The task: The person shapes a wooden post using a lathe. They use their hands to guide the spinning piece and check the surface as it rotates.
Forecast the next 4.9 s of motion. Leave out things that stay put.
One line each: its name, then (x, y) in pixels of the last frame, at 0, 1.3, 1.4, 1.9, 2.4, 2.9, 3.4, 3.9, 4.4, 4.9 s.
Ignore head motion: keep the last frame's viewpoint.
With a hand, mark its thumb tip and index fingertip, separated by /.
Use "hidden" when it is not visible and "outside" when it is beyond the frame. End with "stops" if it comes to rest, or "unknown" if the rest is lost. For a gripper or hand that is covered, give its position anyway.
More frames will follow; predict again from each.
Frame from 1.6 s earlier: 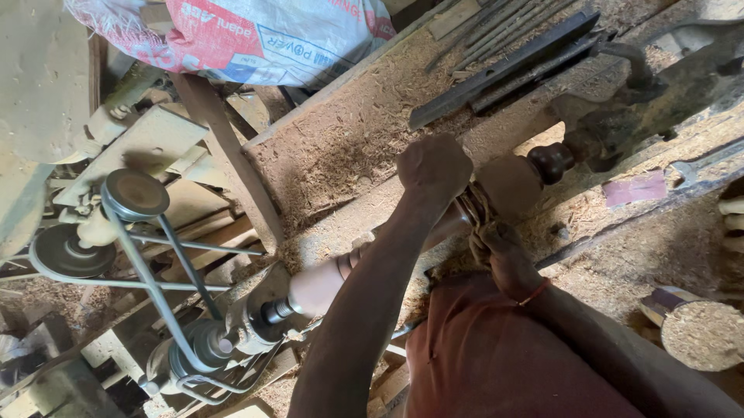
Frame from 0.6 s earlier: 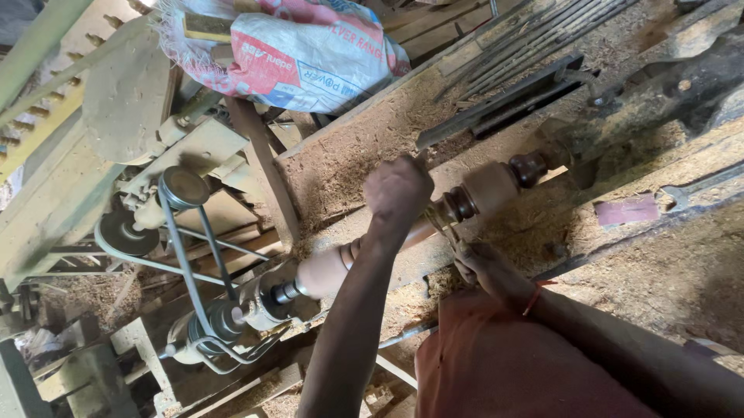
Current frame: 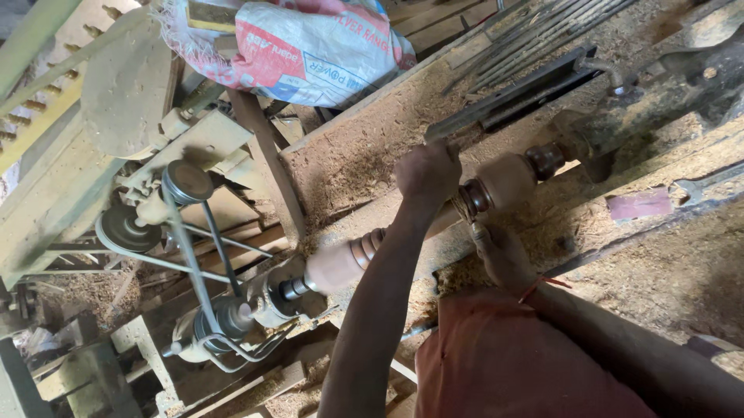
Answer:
brown polishing rag: (464, 210) (459, 209) (453, 211) (468, 220) (473, 228) (476, 226) (475, 225) (471, 222) (473, 224) (461, 224)
left hand: (457, 142)/(441, 156) (457, 137)/(439, 141) (446, 133)/(436, 126) (455, 218)/(453, 178) (453, 204)/(454, 183) (471, 218)/(459, 181) (477, 213)/(459, 182) (469, 213)/(462, 188) (463, 214)/(457, 206) (449, 208)/(445, 203)
right hand: (477, 228)/(476, 246) (471, 224)/(473, 250) (466, 224)/(472, 252) (470, 219)/(474, 248) (475, 223)/(476, 241) (482, 225)/(474, 239) (485, 223)/(475, 240) (480, 224)/(483, 248) (472, 228)/(471, 248) (459, 230)/(464, 255)

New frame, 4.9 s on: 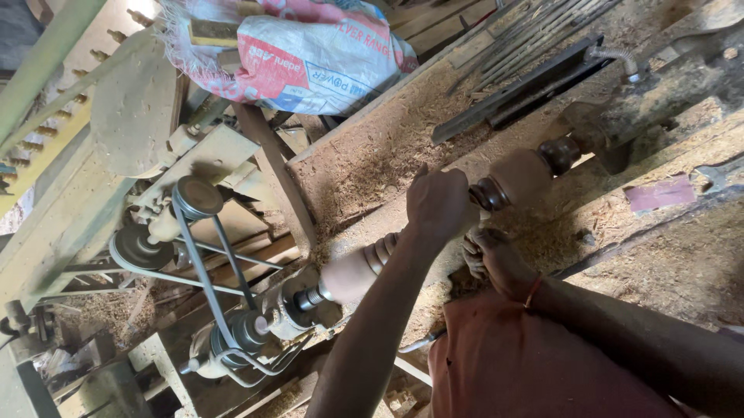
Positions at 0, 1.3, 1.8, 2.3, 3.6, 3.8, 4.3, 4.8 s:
brown polishing rag: (474, 221) (470, 219) (473, 217) (471, 218) (454, 229) (455, 228) (471, 218) (476, 211)
left hand: (462, 206)/(457, 200) (450, 209)/(448, 211) (455, 209)/(451, 209) (454, 209)/(452, 209) (450, 227)/(440, 208) (446, 225)/(443, 206) (470, 221)/(455, 204) (470, 210)/(464, 189)
right hand: (473, 227)/(480, 252) (469, 224)/(477, 249) (474, 225)/(479, 244) (474, 228)/(473, 235) (459, 237)/(461, 256) (459, 237)/(462, 256) (471, 226)/(477, 250) (475, 223)/(480, 230)

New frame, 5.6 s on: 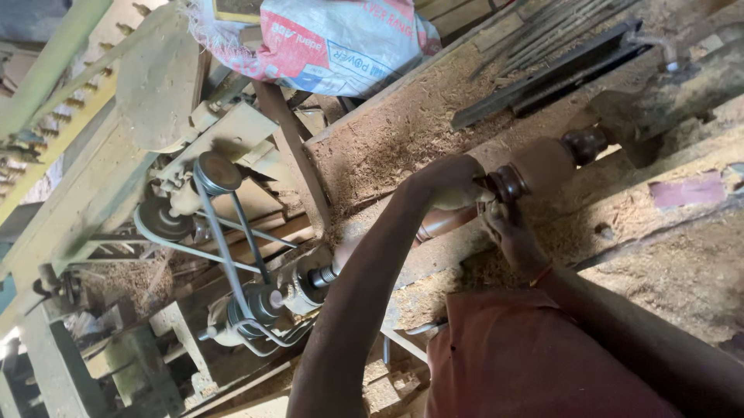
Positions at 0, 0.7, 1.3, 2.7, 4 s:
brown polishing rag: (486, 194) (472, 181) (471, 172) (452, 188) (434, 199)
left hand: (486, 194)/(481, 200) (471, 180)/(457, 191) (471, 171)/(451, 183) (455, 179)/(449, 180) (438, 188)/(436, 193)
right hand: (491, 209)/(483, 200) (476, 188)/(464, 199) (474, 179)/(467, 191) (451, 195)/(444, 181) (437, 205)/(431, 205)

